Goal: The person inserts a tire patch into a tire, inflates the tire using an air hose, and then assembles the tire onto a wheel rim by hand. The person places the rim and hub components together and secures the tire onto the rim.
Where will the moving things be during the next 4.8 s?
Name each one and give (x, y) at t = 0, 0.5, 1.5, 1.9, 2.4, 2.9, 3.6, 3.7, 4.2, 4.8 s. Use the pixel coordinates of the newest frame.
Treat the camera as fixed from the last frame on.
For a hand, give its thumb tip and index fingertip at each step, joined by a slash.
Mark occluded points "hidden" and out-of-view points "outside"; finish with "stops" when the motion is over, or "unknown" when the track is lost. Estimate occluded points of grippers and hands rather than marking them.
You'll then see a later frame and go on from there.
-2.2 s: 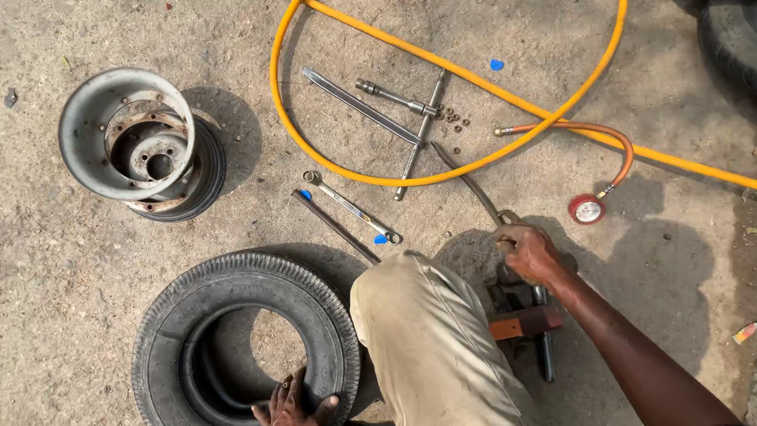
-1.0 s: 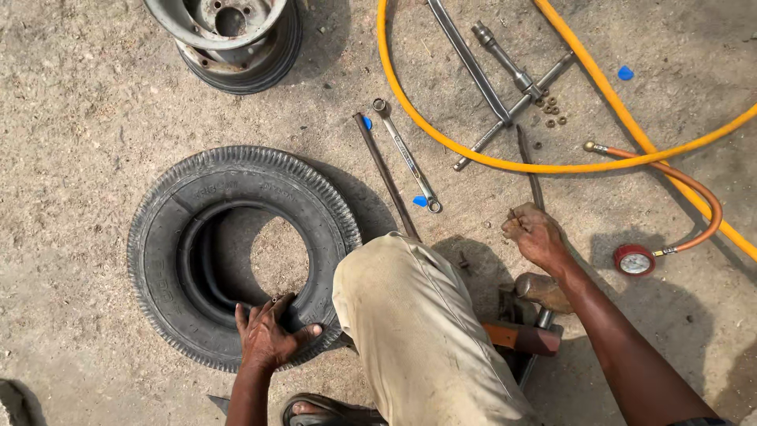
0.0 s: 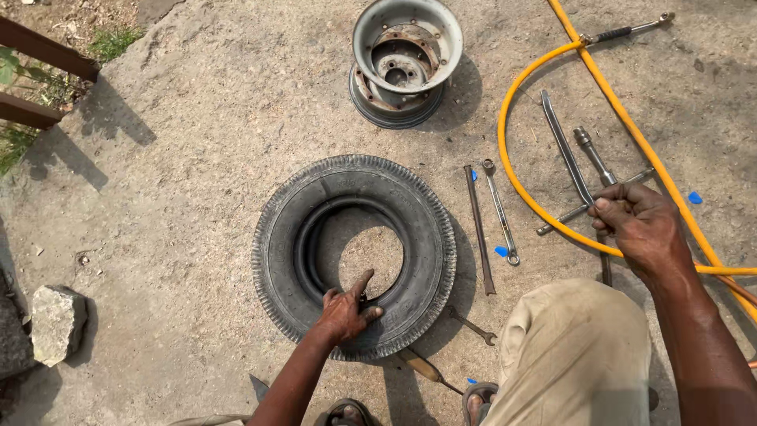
left hand: (384, 312)/(371, 271) (348, 305)/(348, 278) (358, 299)/(360, 287) (360, 295)/(357, 285) (360, 294)/(358, 284) (355, 298)/(351, 289) (352, 288)/(346, 280) (352, 287)/(349, 280) (352, 288)/(345, 278) (351, 279)/(347, 277)
right hand: (598, 204)/(595, 200) (363, 292)/(360, 286) (368, 286)/(365, 283) (367, 284)/(366, 281) (374, 284)/(364, 278) (362, 286)/(354, 277) (348, 277)/(362, 274) (344, 282)/(358, 269) (336, 274)/(351, 271) (346, 271)/(358, 256)

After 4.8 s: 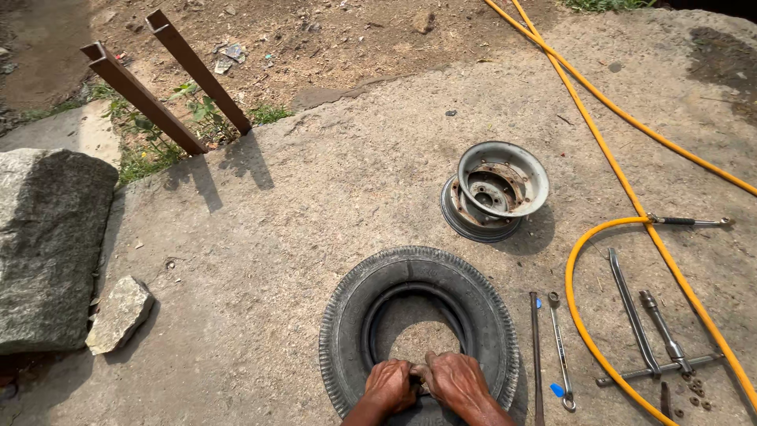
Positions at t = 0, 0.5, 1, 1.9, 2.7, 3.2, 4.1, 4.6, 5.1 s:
yellow air hose with metal chuck: (570, 296) (570, 296) (570, 296) (570, 296) outside (613, 246) (639, 331) (611, 317) (567, 315)
left hand: (417, 381)/(411, 378) (424, 378)/(420, 374) (423, 377)/(418, 374) (425, 392)/(417, 392) (459, 375)/(439, 334) (508, 385)/(501, 380) (415, 403)/(423, 390) (422, 404)/(420, 390) (416, 398)/(415, 388)
right hand: (419, 371)/(431, 359) (433, 362)/(435, 345) (426, 357)/(435, 352) (615, 423)/(635, 400) outside outside (559, 359)/(553, 335) (514, 326)/(506, 339) (470, 326)/(467, 340)

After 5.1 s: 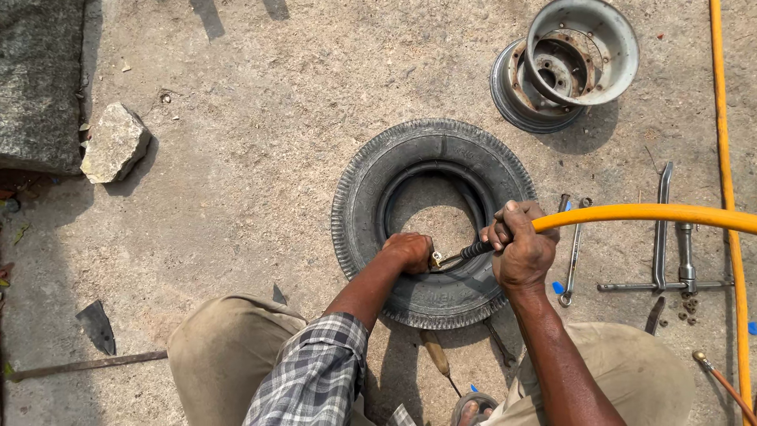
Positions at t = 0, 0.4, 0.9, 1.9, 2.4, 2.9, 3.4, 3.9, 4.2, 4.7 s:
small black tire: (434, 224) (434, 224) (434, 224) (434, 224) (434, 224) (434, 224) (437, 222) (425, 206) (427, 203) (432, 209)
yellow air hose with metal chuck: (633, 211) (628, 216) (605, 236) (618, 236) (616, 235) (747, 254) (565, 286) stops
left hand: (423, 267)/(422, 258) (422, 265)/(423, 255) (424, 267)/(425, 254) (425, 264)/(422, 259) (424, 266)/(420, 261) (410, 226)/(412, 195) (385, 176)/(350, 143) (371, 165)/(339, 135) stops
right hand: (513, 206)/(505, 219) (514, 201)/(507, 216) (498, 207)/(489, 226) (508, 206)/(495, 226) (510, 206)/(498, 225) outside/(748, 243) (482, 186)/(466, 192) (409, 158)/(386, 169) (448, 149)/(427, 153) (403, 261)/(420, 257)

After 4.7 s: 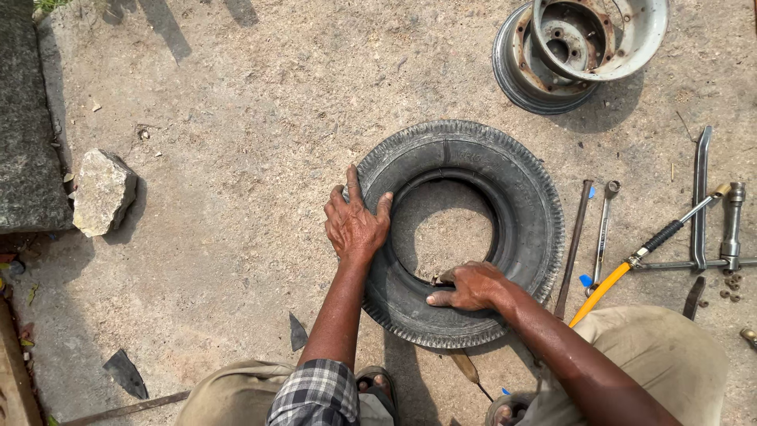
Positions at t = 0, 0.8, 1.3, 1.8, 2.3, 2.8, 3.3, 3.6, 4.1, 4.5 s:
small black tire: (455, 233) (447, 241) (436, 230) (436, 226) (433, 234) (435, 245) stops
grey ring-shaped rim half: (598, 31) (598, 31) (598, 31) outside (638, 212) (518, 277) (513, 270) (512, 260) (504, 247) (438, 234)
left hand: (389, 197)/(349, 168) (398, 223)/(353, 168) (388, 208)/(341, 155) (384, 205)/(340, 155) (393, 218)/(346, 167) (463, 268)/(449, 261) (458, 292)/(452, 287) (449, 265)/(448, 256) (444, 253)/(440, 251) (381, 246)/(376, 239)
right hand: (431, 294)/(447, 280) (499, 227)/(534, 179) (521, 140)/(559, 98) outside/(648, 8) outside (478, 332)/(478, 301) (584, 276)/(588, 260) (584, 305)/(587, 297) (577, 284)/(582, 279) (515, 258)/(519, 256)

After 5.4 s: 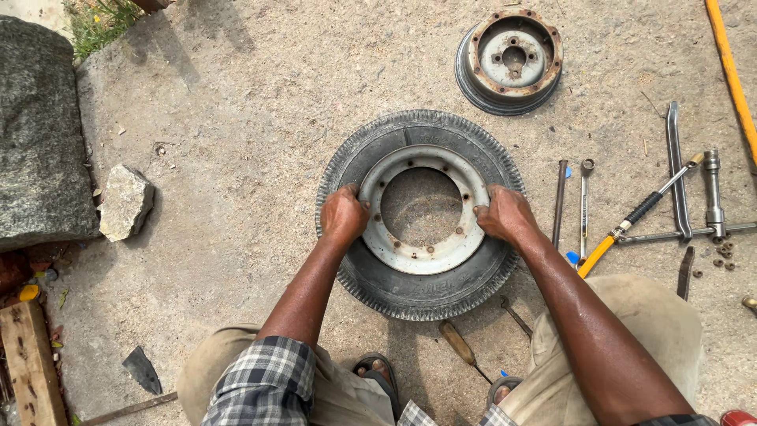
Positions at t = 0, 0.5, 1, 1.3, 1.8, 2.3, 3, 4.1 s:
small black tire: (421, 214) (421, 214) (412, 189) (417, 169) (412, 176) (417, 190) stops
grey ring-shaped rim half: (422, 209) (419, 209) (413, 195) (411, 180) (411, 180) (415, 191) stops
left hand: (369, 204)/(361, 196) (364, 204)/(356, 195) (354, 158)/(320, 149) (362, 150)/(319, 141) (372, 162)/(317, 134) (371, 175)/(319, 145) (370, 178)/(319, 145) (370, 195)/(316, 142)
right hand: (477, 210)/(485, 199) (471, 205)/(485, 192) (430, 94)/(454, 90) (426, 97)/(446, 93) (425, 90)/(447, 82) (408, 235)/(404, 225) (419, 234)/(409, 235) (421, 243)/(415, 240)

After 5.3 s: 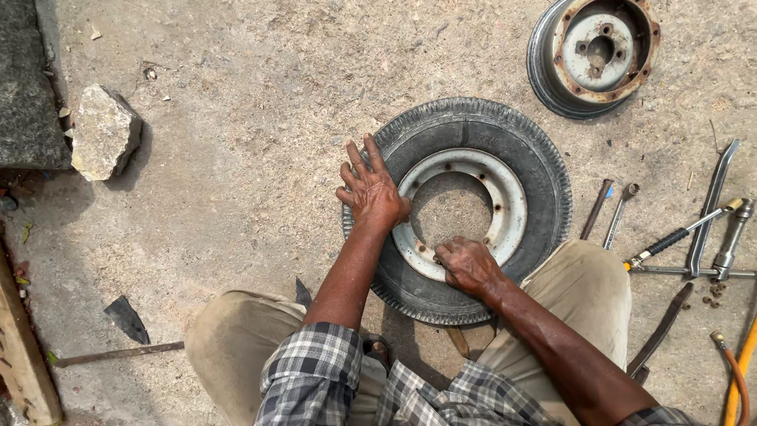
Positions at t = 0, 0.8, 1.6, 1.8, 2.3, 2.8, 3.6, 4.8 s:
small black tire: (457, 212) (454, 221) (447, 223) (438, 222) (422, 213) (436, 218) (460, 218) (473, 188)
grey ring-shaped rim half: (459, 214) (456, 222) (450, 222) (442, 222) (425, 217) (437, 217) (455, 215) (424, 161)
wooden-handled awl: (459, 342) (459, 342) (459, 342) (459, 342) (489, 324) hidden hidden hidden
left hand: (409, 207)/(363, 137) (411, 213)/(362, 142) (405, 199)/(356, 139) (396, 202)/(347, 137) (376, 196)/(331, 132) (392, 194)/(345, 131) (409, 189)/(363, 129) (530, 176)/(471, 126)
right hand: (449, 261)/(444, 254) (494, 258)/(512, 220) (505, 250)/(554, 207) (517, 252)/(560, 227) (476, 332)/(493, 323) (571, 260)/(591, 265) (580, 197)/(551, 199) (627, 163)/(553, 141)

